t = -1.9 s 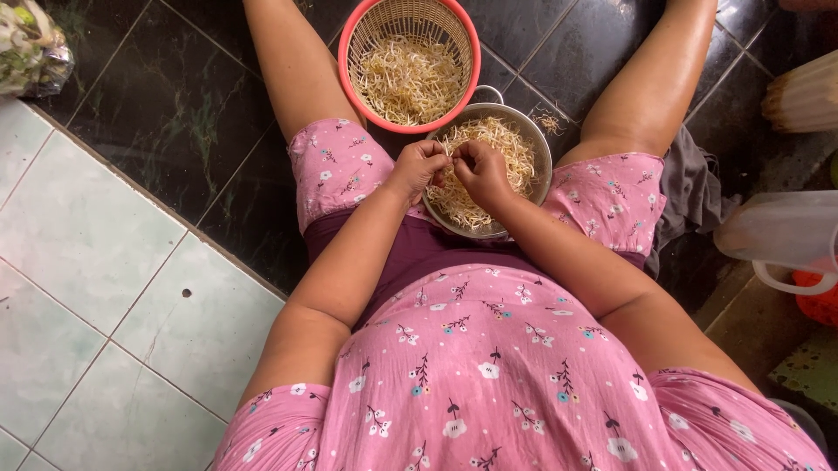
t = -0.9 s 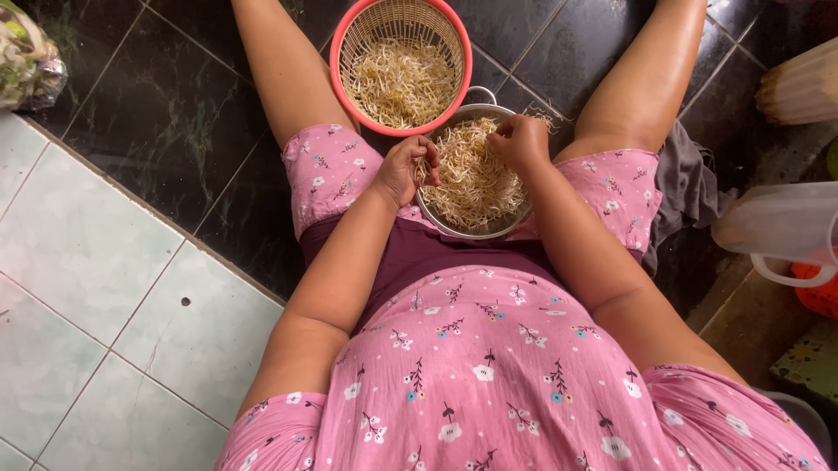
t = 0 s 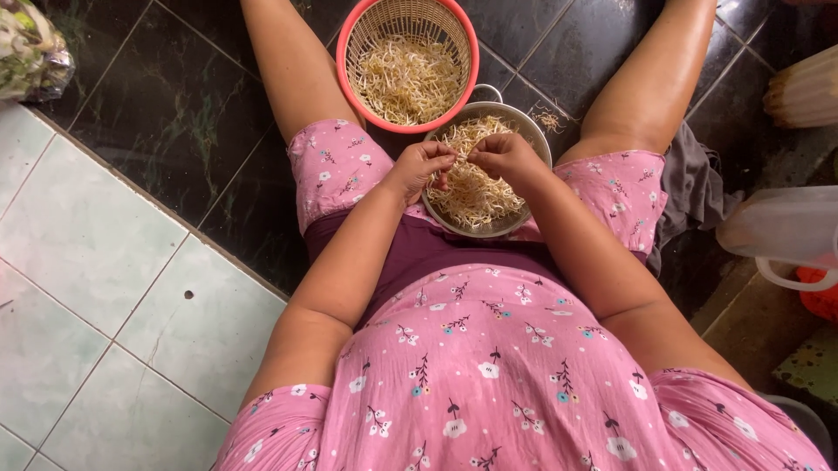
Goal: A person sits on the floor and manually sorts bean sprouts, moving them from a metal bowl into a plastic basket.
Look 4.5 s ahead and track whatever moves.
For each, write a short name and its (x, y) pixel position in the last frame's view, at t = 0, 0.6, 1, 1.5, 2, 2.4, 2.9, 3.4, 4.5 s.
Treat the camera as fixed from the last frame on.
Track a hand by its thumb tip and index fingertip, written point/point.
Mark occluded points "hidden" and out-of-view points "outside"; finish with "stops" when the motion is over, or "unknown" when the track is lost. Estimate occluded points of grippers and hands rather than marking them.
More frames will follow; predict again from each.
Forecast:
left hand: (456, 158)/(456, 154) (460, 168)/(457, 167) (457, 173)/(456, 172) (443, 151)/(446, 156) (442, 144)/(443, 155) (447, 148)/(445, 152) (464, 164)/(460, 153) (462, 166)/(458, 162) (436, 144)/(438, 148)
right hand: (471, 158)/(474, 160) (467, 168)/(464, 165) (459, 171)/(464, 168) (540, 112)/(539, 113) (501, 122)/(512, 125) (516, 121)/(515, 125) (473, 145)/(473, 148) (464, 157)/(466, 153) (597, 82)/(596, 94)

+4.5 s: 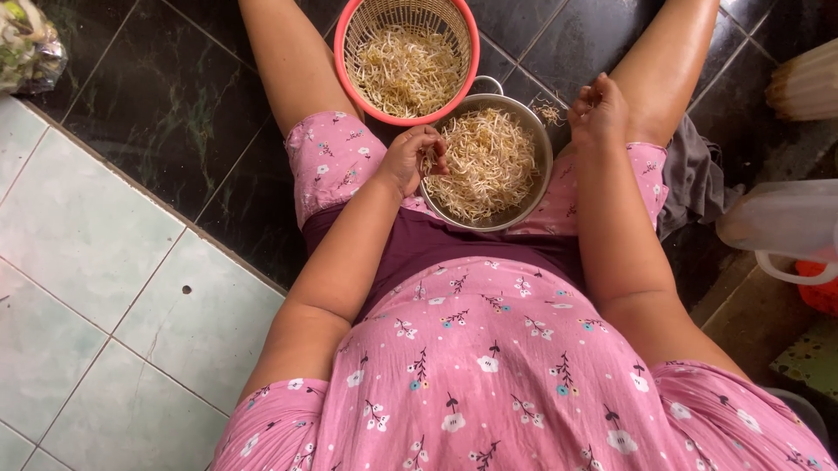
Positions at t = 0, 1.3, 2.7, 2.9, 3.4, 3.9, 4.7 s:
small bunch of bean sprouts: hidden hidden (472, 177) (473, 179) (470, 176) (444, 176) (434, 179)
left hand: (436, 137)/(438, 142) (394, 62)/(400, 57) (470, 177)/(472, 170) (470, 181)/(473, 175) (469, 177)/(469, 174) (441, 159)/(449, 168) (442, 154)/(446, 162)
right hand: (599, 75)/(598, 87) (532, 97)/(533, 85) (480, 178)/(482, 165) (478, 179)/(481, 179) (475, 176)/(479, 176) (585, 98)/(584, 110) (497, 143)/(501, 135)

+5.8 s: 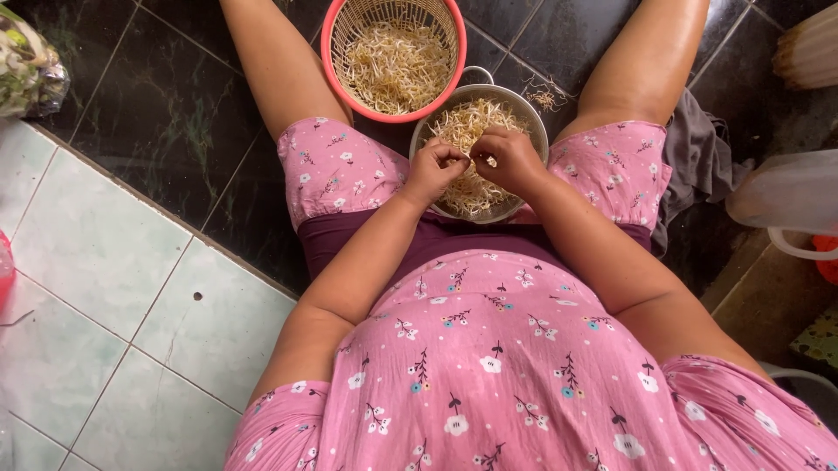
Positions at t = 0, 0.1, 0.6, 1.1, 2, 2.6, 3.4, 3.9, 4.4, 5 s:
left hand: (469, 164)/(467, 158) (468, 163)/(467, 158) (467, 161)/(466, 157) (441, 138)/(444, 148) (452, 143)/(452, 139) (463, 147)/(466, 140) (466, 151)/(468, 152) (442, 134)/(448, 145) (454, 142)/(454, 142) (469, 151)/(473, 143)
right hand: (475, 157)/(474, 156) (475, 156)/(476, 156) (477, 148)/(481, 152) (518, 95)/(522, 94) (486, 138)/(487, 129) (474, 147)/(477, 144) (472, 150)/(471, 146) (490, 144)/(490, 140) (482, 154)/(483, 147) (481, 151)/(479, 146)

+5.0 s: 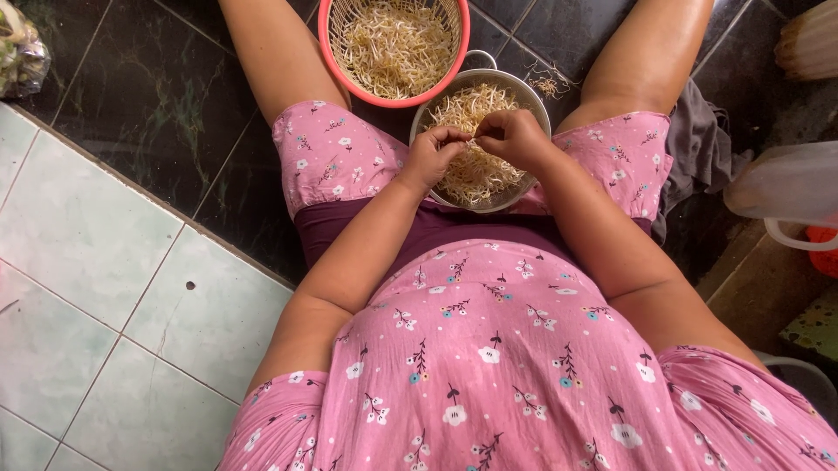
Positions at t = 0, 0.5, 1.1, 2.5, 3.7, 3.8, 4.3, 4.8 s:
small bunch of bean sprouts: (445, 147) (449, 149) (441, 148) (438, 149) (441, 145) (441, 146) (440, 144) (418, 120)
left hand: (467, 143)/(471, 134) (470, 150)/(468, 142) (460, 134)/(461, 132) (442, 133)/(447, 134) (463, 140)/(459, 141) (462, 139)/(459, 141) (461, 136)/(460, 136) (413, 103)/(415, 103)
right hand: (479, 142)/(477, 137) (473, 142)/(473, 138) (489, 119)/(483, 116) (469, 138)/(470, 133) (470, 143)/(465, 138) (470, 141)/(465, 135) (468, 135)/(466, 130) (557, 70)/(556, 74)

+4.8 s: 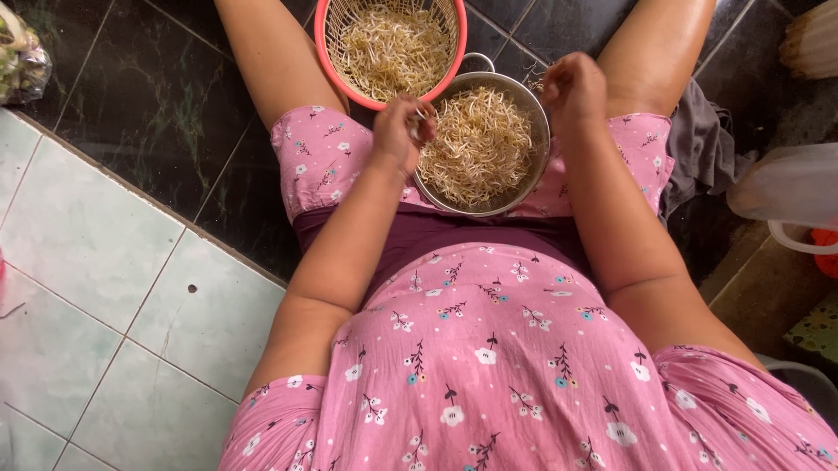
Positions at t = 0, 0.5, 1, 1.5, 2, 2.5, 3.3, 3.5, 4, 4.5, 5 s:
small bunch of bean sprouts: hidden hidden hidden (505, 123) (453, 132) (459, 149) (459, 148) (459, 149) (435, 149) stops
left hand: (414, 105)/(416, 105) (386, 32)/(389, 25) (390, 53)/(375, 31) (437, 132)/(441, 127) (457, 133)/(458, 129) (459, 150)/(466, 151) (457, 147)/(458, 148) (458, 148)/(458, 148) (440, 135)/(442, 135) (422, 126)/(435, 133) (434, 128)/(440, 131)
right hand: (562, 69)/(560, 73) (567, 66)/(569, 43) (527, 87)/(526, 64) (491, 114)/(490, 114) (459, 135)/(459, 134) (464, 143)/(456, 138) (464, 148)/(464, 149) (464, 149)/(465, 149) (535, 88)/(533, 90) (486, 129)/(483, 122) (492, 127)/(491, 119)

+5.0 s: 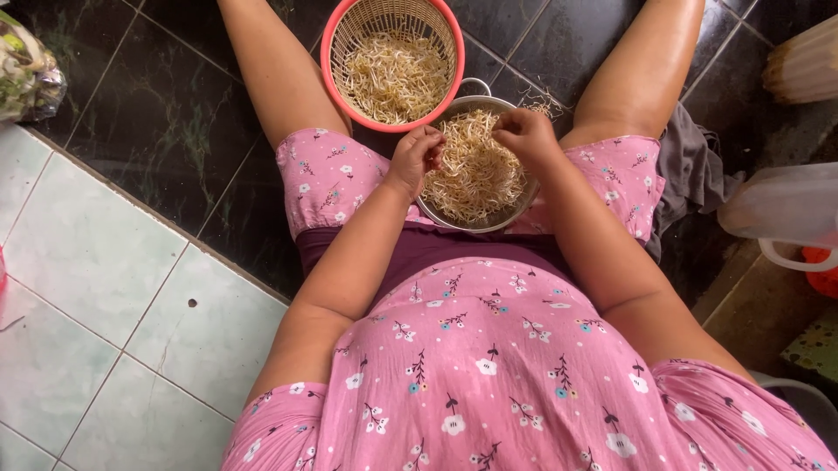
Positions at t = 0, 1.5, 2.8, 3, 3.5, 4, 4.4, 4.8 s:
left hand: (438, 135)/(444, 139) (460, 146)/(456, 142) (445, 141)/(444, 139) (450, 145)/(451, 136) (464, 142)/(462, 135) (467, 155)/(462, 151) stops
right hand: (493, 136)/(492, 128) (462, 154)/(462, 148) (494, 123)/(502, 125) (500, 119)/(503, 119) (473, 133)/(472, 133) (461, 137)/(465, 123) (466, 147)/(468, 149) (462, 151)/(465, 149)

